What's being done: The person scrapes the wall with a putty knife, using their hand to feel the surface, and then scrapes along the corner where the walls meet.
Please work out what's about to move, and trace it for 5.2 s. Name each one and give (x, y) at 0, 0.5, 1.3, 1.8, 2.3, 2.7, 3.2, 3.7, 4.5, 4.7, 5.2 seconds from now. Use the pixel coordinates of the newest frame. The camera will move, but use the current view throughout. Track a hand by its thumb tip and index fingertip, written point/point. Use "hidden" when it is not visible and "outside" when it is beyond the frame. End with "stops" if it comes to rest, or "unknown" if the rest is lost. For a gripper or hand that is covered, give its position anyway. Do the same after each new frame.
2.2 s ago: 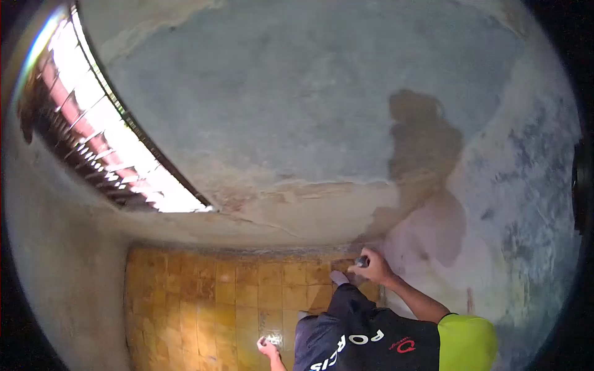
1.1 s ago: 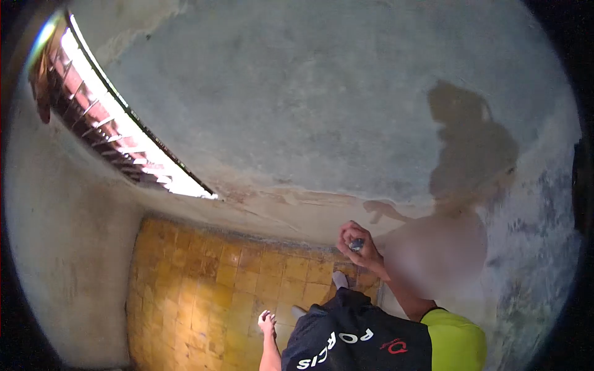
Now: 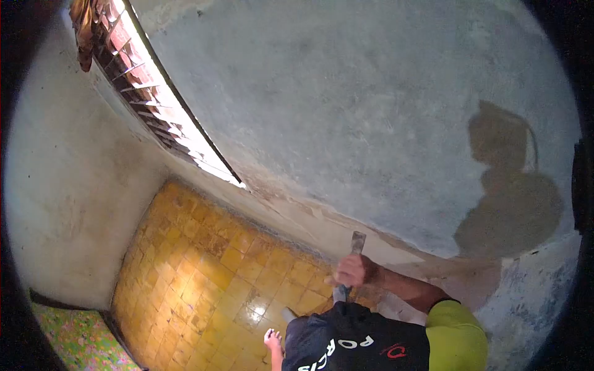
putty knife: (355, 256) (328, 295) (380, 328) (380, 290) (346, 251) (342, 245) (337, 294) (365, 276) (369, 260) (374, 251) (377, 248)
left hand: (273, 332)/(270, 328) (254, 334)/(253, 331) (348, 227)/(349, 217) (297, 274)/(297, 266) (254, 305)/(254, 300) (247, 310)/(248, 304) (239, 306)/(241, 301) (247, 299)/(248, 292) (267, 309)/(267, 303) stops
right hand: (337, 274)/(337, 269) (323, 299)/(326, 291) (371, 329)/(381, 324) (368, 290)/(375, 291) (331, 253)/(342, 256) (331, 248)/(338, 249) (331, 299)/(339, 292) (338, 298)/(350, 295) (345, 284)/(357, 279) (353, 269)/(360, 267) (359, 267)/(366, 265)

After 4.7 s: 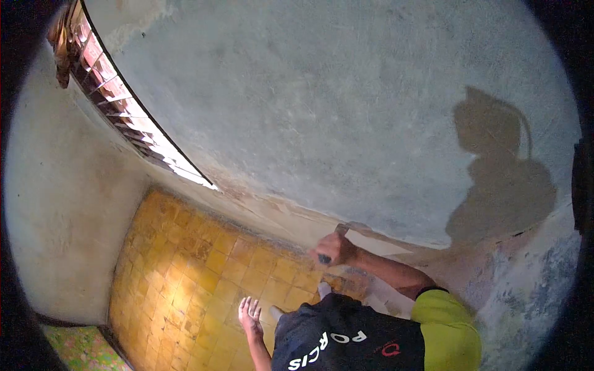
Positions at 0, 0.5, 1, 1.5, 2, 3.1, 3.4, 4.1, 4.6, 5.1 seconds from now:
putty knife: (334, 242) (338, 239) (343, 245) (335, 252) (325, 255) (292, 285) (297, 294) (304, 319) (339, 316) (355, 281)
left hand: (244, 305)/(245, 299) (243, 306)/(244, 300) (243, 304)/(243, 299) (244, 307)/(243, 302) (244, 314)/(244, 309) (225, 322)/(222, 316) (211, 306)/(208, 299) (249, 288)/(242, 267) (304, 292)/(304, 265) (290, 287)/(292, 274)
right hand: (314, 261)/(321, 259) (320, 258)/(327, 256) (321, 274)/(334, 271) (317, 280)/(328, 275) (305, 284)/(317, 280) (290, 293)/(294, 285) (293, 298)/(303, 291) (302, 330)/(302, 331) (335, 324)/(346, 316) (337, 284)/(345, 284)

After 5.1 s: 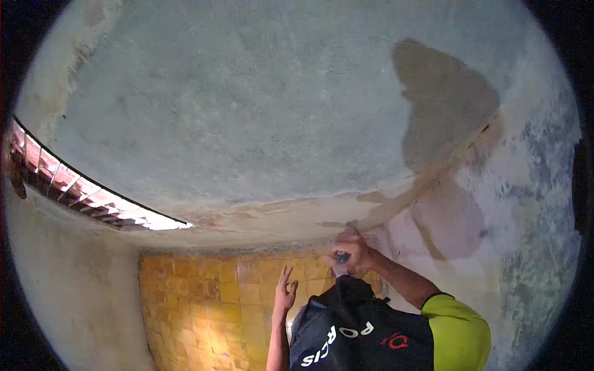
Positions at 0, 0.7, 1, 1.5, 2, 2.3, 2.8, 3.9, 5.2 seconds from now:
putty knife: (345, 247) (331, 225) (341, 225) (340, 228) (348, 217) (352, 213) (360, 211) (353, 247) (362, 210)
left hand: (296, 281)/(291, 269) (293, 291)/(291, 287) (291, 292)/(290, 287) (290, 287)/(288, 282) (292, 286)/(291, 281) (295, 285)/(294, 280) (295, 290)/(293, 284) (280, 307)/(280, 301) (279, 310)/(278, 304)
right hand: (330, 257)/(337, 254) (319, 254)/(326, 250) (337, 252)/(345, 246) (330, 255)/(342, 251) (341, 242)/(348, 236) (343, 235)/(350, 231) (353, 229)/(356, 228) (360, 259)/(369, 252) (361, 218)/(366, 216)

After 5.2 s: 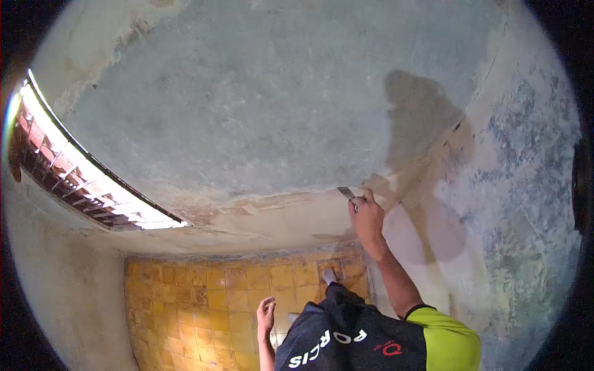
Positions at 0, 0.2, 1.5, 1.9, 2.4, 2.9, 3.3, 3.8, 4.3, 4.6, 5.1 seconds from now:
putty knife: (352, 198) (352, 224) (358, 198) (358, 199) (352, 197) (344, 211) (324, 234) (332, 231) (324, 203) (325, 206) (314, 242)
left hand: (272, 304)/(272, 298) (272, 305)/(272, 300) (270, 305)/(270, 301) (269, 310)/(269, 305) (262, 312)/(262, 306) (261, 313)/(260, 308) (259, 313)/(260, 308) (262, 312)/(261, 307) (275, 306)/(273, 301) (278, 306)/(275, 302) (275, 299)/(271, 294)
right hand: (351, 205)/(355, 203) (352, 229)/(357, 227) (362, 205)/(366, 201) (360, 203)/(364, 203) (354, 202)/(359, 204) (344, 217)/(352, 214) (325, 243)/(331, 238) (318, 232)/(327, 230) (313, 219)/(319, 215) (317, 229)/(319, 226) (309, 249)/(311, 242)

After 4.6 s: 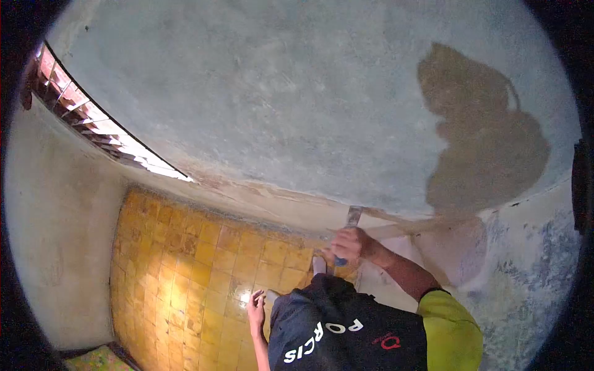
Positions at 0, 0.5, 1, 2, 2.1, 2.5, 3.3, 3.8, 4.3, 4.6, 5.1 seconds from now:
putty knife: (349, 230) (322, 262) (340, 287) (363, 243) (369, 234) (337, 258) (338, 242) (343, 240) (338, 233) (321, 278) (362, 296)
left hand: (260, 298)/(259, 292) (260, 291)/(258, 285) (249, 284)/(250, 276) (278, 275)/(279, 268) (278, 277)/(278, 270) (272, 281)/(273, 274) (269, 285)/(269, 278) (270, 285)/(270, 278) (266, 290)/(267, 283) (252, 294)/(252, 286) (244, 282)/(246, 275)
right hand: (331, 252)/(334, 250) (314, 267)/(318, 260) (326, 290)/(340, 286) (348, 275)/(359, 264) (349, 259)/(362, 255) (320, 273)/(321, 263) (315, 260)/(328, 261) (321, 261)/(330, 261) (324, 237)/(329, 235) (316, 281)/(323, 267) (355, 302)/(365, 300)

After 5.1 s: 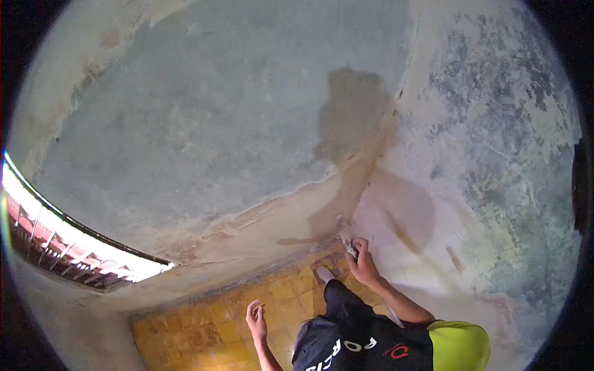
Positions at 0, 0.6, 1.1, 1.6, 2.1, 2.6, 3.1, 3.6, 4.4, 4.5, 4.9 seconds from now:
putty knife: (350, 245) (342, 217) (336, 185) (332, 194) (333, 198) (340, 226) (358, 214) (336, 191) (338, 194) (338, 192) (336, 198)
left hand: (261, 308)/(259, 302) (254, 280)/(252, 276) (292, 251)/(292, 247) (287, 253)/(286, 249) (290, 263)/(288, 259) (302, 283)/(298, 279) (329, 319)/(325, 315) (323, 327)/(317, 325) (325, 316)/(318, 314) stops
right hand: (349, 253)/(354, 246) (334, 222)/(337, 217) (333, 203)/(334, 200) (331, 212)/(332, 207) (327, 214)/(326, 208) (333, 236)/(334, 229) (355, 232)/(357, 226) (338, 213)/(340, 205) (343, 223)/(343, 214) (340, 218)/(340, 210) (341, 225)/(339, 215)

